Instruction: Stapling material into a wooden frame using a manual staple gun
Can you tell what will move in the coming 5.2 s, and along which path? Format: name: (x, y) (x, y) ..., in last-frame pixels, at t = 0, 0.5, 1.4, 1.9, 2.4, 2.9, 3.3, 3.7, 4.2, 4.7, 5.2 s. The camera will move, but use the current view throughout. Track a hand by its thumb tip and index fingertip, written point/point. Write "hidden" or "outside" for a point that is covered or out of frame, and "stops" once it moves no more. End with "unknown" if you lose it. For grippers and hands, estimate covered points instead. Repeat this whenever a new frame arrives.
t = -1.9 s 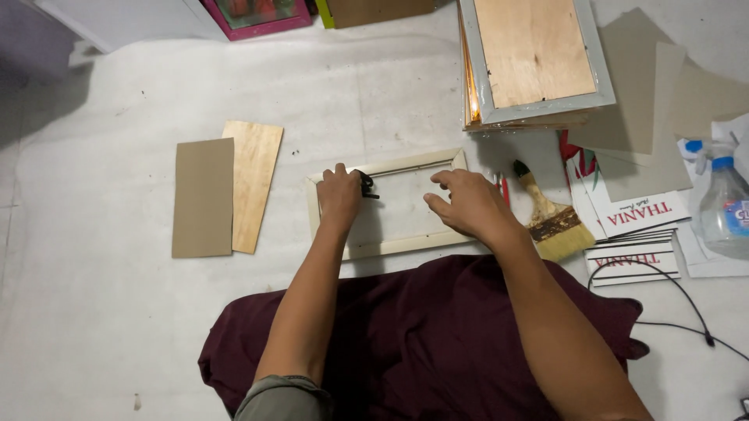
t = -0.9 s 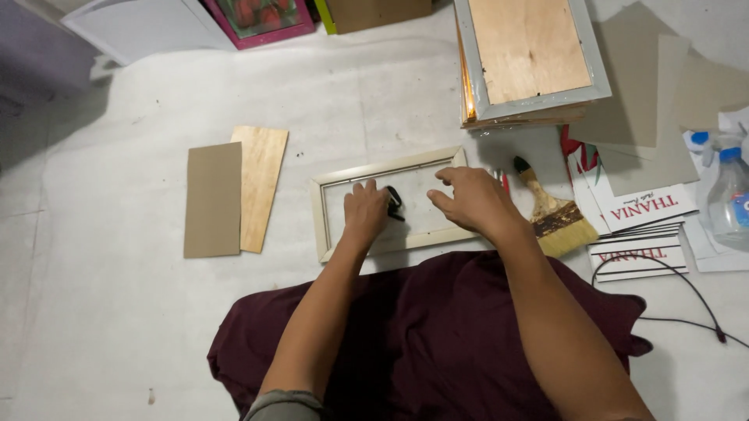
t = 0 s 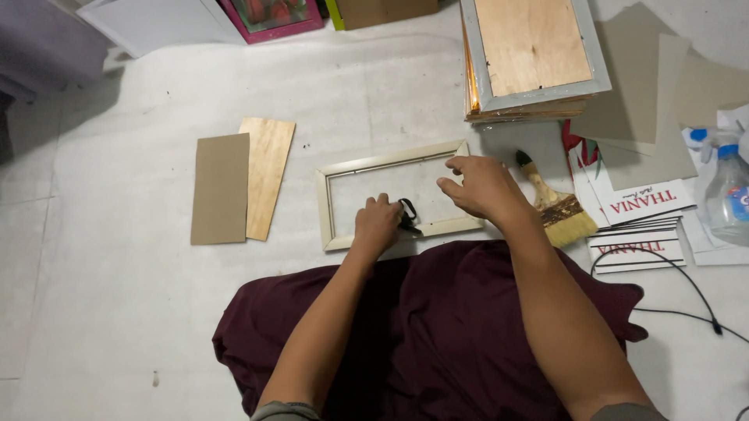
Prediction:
yellow cloth with black trim: (403, 218) (410, 181) (436, 201) (443, 170) (348, 204) (342, 185) (361, 227) (359, 190) (389, 212) (401, 171) (416, 204)
left hand: (396, 220)/(395, 215) (404, 182)/(400, 180) (424, 201)/(428, 198) (440, 177)/(436, 175) (343, 212)/(340, 207) (340, 190)/(336, 189) (354, 229)/(353, 225) (356, 196)/(353, 192) (383, 215)/(380, 209) (396, 178)/(393, 173) (407, 206)/(407, 205)
right hand: (446, 183)/(451, 168) (441, 183)/(445, 169) (465, 160)/(465, 150) (466, 157)/(468, 145) (469, 156)/(470, 145) (407, 222)/(387, 221) (421, 182)/(410, 158) (458, 146)/(451, 136) (462, 143)/(455, 134) (463, 142)/(456, 134) (466, 143)/(461, 137)

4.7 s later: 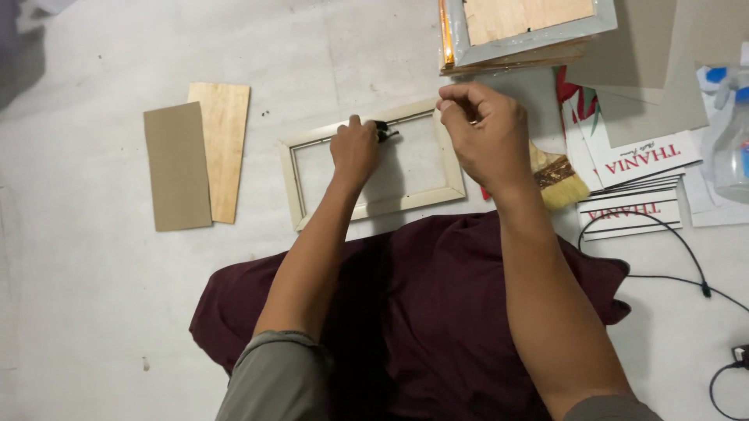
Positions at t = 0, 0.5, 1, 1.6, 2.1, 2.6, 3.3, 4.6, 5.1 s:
yellow cloth with black trim: (378, 131) (397, 171) (419, 121) (425, 167) (420, 129) (320, 155) (322, 165) (373, 160) (367, 186)
left hand: (373, 140)/(369, 133) (387, 174)/(387, 173) (417, 131)/(411, 119) (415, 172)/(417, 166) (422, 132)/(414, 133) (326, 161)/(317, 161) (333, 181)/(317, 168) (346, 187)/(340, 164) (353, 187)/(362, 172)
right hand: (447, 107)/(438, 97) (451, 108)/(445, 99) (460, 103)/(451, 90) (460, 109)/(449, 98) (451, 106)/(445, 96) (449, 112)/(446, 102) (442, 113)/(439, 104) (370, 172)/(390, 144) (358, 187)/(378, 141)

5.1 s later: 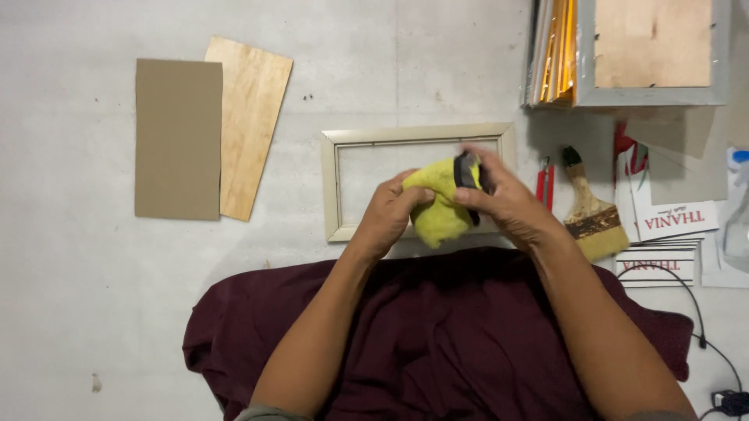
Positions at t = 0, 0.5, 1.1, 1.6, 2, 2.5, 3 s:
yellow cloth with black trim: (446, 196) (488, 164) (459, 186) (482, 135) (395, 189) (381, 158) (395, 166)
left hand: (432, 195)/(438, 178) (347, 187)/(302, 149) (366, 197)/(304, 149) (367, 197)/(305, 150) (370, 198)/(309, 152) (354, 177)/(312, 151) (349, 171)/(315, 148)
right hand: (447, 198)/(460, 149) (480, 174)/(502, 145) (461, 208)/(447, 181) (485, 152)/(484, 134) (406, 214)/(391, 201) (368, 185)/(380, 174) (394, 189)/(384, 156)

